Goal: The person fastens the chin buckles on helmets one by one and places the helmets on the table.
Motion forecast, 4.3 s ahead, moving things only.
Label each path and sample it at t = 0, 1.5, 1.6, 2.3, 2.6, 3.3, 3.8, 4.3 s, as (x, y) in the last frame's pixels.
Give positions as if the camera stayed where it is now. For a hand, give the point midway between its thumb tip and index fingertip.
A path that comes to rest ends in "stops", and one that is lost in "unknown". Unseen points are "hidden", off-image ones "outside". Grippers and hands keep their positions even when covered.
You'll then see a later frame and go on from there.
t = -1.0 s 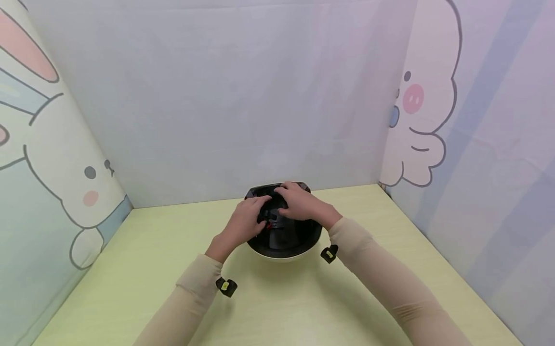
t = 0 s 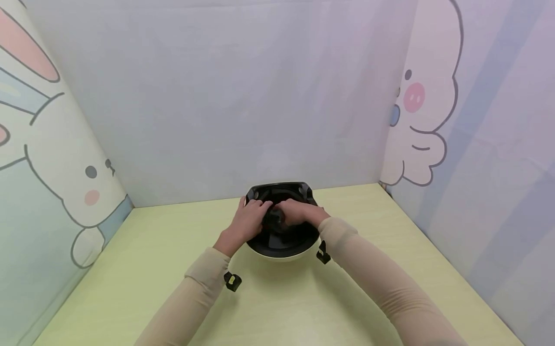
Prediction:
right hand: (278, 222) (267, 212) (268, 215) (282, 229) (281, 227) (277, 233) (275, 232) (274, 236)

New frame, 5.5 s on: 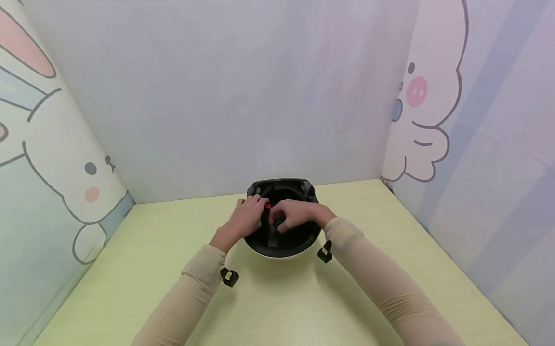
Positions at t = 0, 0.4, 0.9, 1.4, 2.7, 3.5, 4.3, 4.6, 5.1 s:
right hand: (275, 228) (271, 229) (271, 232) (269, 221) (270, 210) (274, 187) (273, 198) (275, 197) (272, 202)

